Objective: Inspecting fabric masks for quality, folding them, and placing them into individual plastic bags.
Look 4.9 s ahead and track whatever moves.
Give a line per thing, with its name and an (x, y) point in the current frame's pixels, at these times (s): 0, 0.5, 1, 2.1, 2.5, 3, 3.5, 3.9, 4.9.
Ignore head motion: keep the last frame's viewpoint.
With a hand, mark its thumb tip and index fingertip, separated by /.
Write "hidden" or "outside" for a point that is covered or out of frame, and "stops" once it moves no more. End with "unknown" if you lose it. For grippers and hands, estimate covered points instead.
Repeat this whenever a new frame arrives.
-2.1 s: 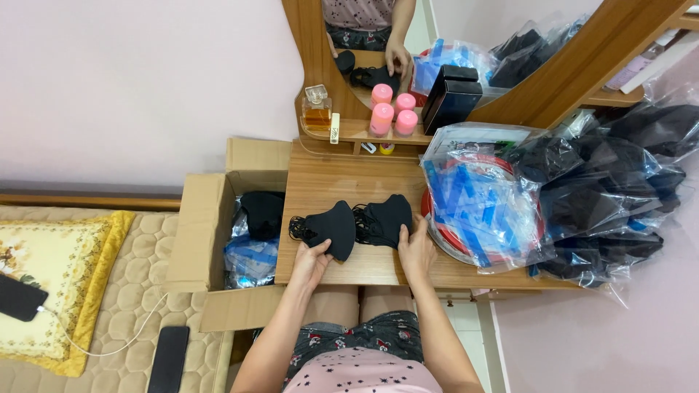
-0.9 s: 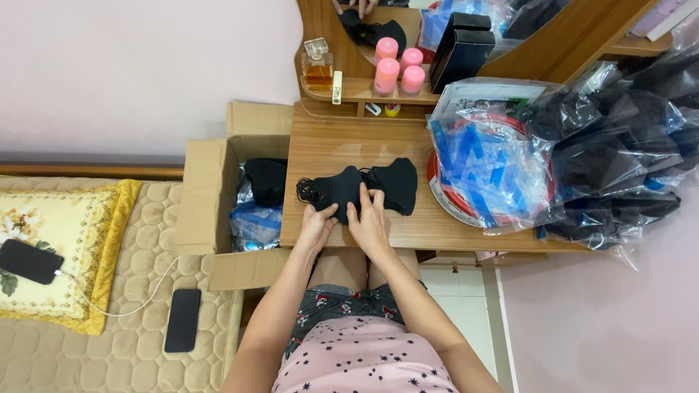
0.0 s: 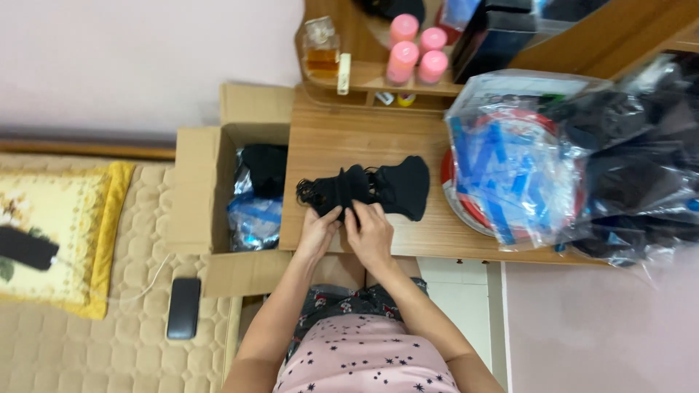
black fabric mask: (347, 187) (343, 190) (380, 175) (395, 180) stops
left hand: (343, 209)/(335, 195) (340, 207)/(329, 187) (337, 203)/(326, 184) (333, 199)/(320, 182) (333, 200)/(321, 183) (333, 199)/(321, 182) (332, 199)/(321, 184) (332, 201)/(321, 185) (339, 206)/(327, 183)
right hand: (347, 211)/(349, 202) (358, 205)/(356, 195) (407, 187)/(403, 181) (411, 190)/(421, 180) (410, 193)/(408, 180) (401, 192)/(403, 174) (355, 207)/(362, 186) (349, 212)/(360, 187) (352, 203)/(351, 190)

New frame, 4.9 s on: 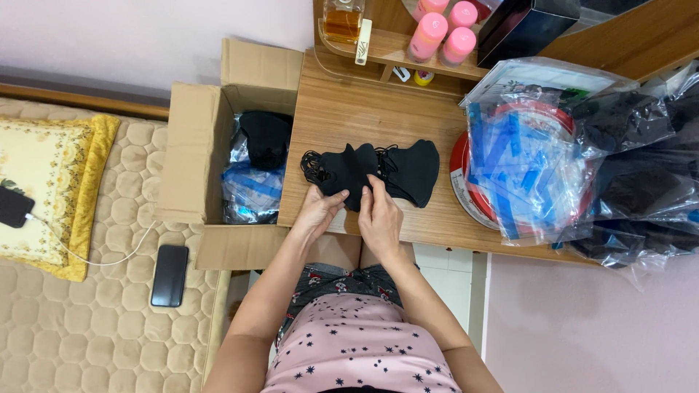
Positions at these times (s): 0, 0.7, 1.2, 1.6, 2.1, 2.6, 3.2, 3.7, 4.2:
black fabric mask: (353, 172) (424, 150) (413, 168) stops
right hand: (367, 191)/(366, 177) (436, 170)/(435, 169) (431, 179)/(437, 171) (426, 181)/(428, 170) (427, 182)/(428, 168) (383, 185)/(382, 170) (367, 192)/(375, 168) (359, 189)/(366, 183) (357, 194)/(357, 184)

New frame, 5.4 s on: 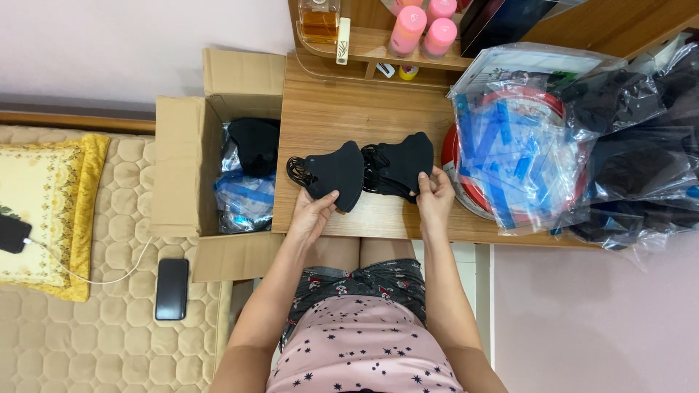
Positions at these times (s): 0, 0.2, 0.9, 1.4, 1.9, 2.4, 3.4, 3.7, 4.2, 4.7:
black fabric mask: hidden hidden hidden hidden hidden (342, 172) (347, 172) (404, 146) (402, 163) (401, 164)
right hand: (423, 173)/(424, 166) (422, 175)/(429, 166) (414, 181)/(413, 163) (409, 179)/(410, 159) (365, 187)/(367, 163) (356, 192)/(360, 171) (372, 180)/(376, 174) (422, 161)/(423, 160) (424, 171)/(424, 165) (419, 174)/(429, 159)

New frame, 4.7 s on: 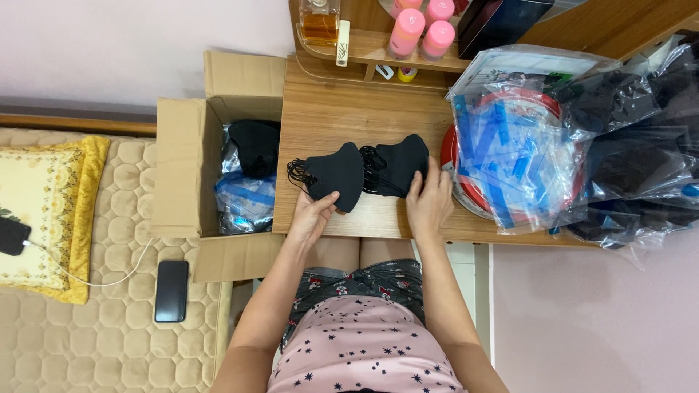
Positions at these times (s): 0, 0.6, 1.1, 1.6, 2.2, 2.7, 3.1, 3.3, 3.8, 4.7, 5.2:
black fabric mask: hidden hidden hidden hidden (340, 174) (339, 174) (335, 184) (358, 183) (403, 159) (402, 166) (401, 166)
right hand: (418, 174)/(428, 159) (378, 185)/(381, 163) (369, 186)/(370, 167) (352, 193)/(362, 166) (342, 196)/(345, 186) (349, 195)/(345, 187) (364, 190)/(353, 180) (393, 186)/(390, 176) (421, 174)/(420, 167) (416, 189)/(407, 166) (397, 180)/(391, 161)

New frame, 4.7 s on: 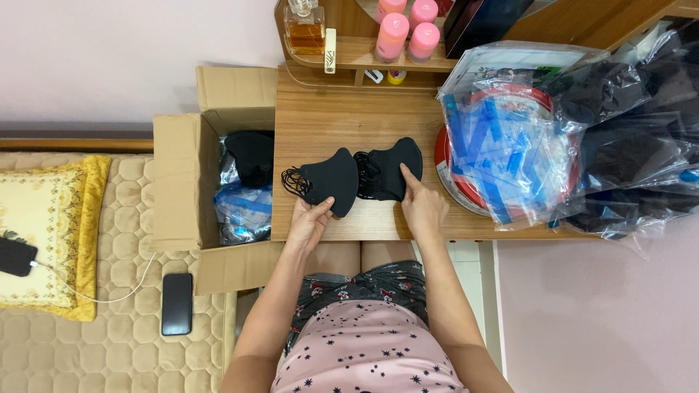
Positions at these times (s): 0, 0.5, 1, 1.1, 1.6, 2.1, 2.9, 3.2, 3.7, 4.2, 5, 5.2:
black fabric mask: hidden hidden hidden hidden (338, 179) (334, 177) (397, 155) (395, 167) stops
right hand: (411, 189)/(401, 167) (390, 182)/(383, 163) (354, 196)/(357, 173) (352, 198)/(357, 174) (344, 199)/(347, 186) (350, 194)/(350, 183) (419, 168)/(417, 162) (420, 173)/(423, 161) (418, 176)/(427, 159) (411, 179)/(407, 162) (357, 193)/(360, 172) (353, 197)/(360, 173)

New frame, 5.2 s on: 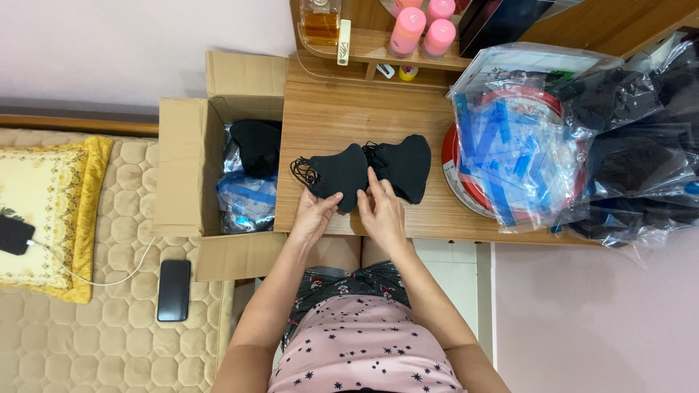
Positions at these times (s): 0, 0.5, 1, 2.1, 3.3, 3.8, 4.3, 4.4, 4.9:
black fabric mask: hidden (347, 174) (332, 182) (404, 166) stops
right hand: (361, 194)/(368, 170) (352, 196)/(355, 182) (356, 195)/(352, 190) (424, 179)/(433, 162) (420, 184)/(412, 160) (358, 189)/(368, 168) (353, 195)/(361, 169) (351, 196)/(358, 174) (347, 197)/(348, 189)

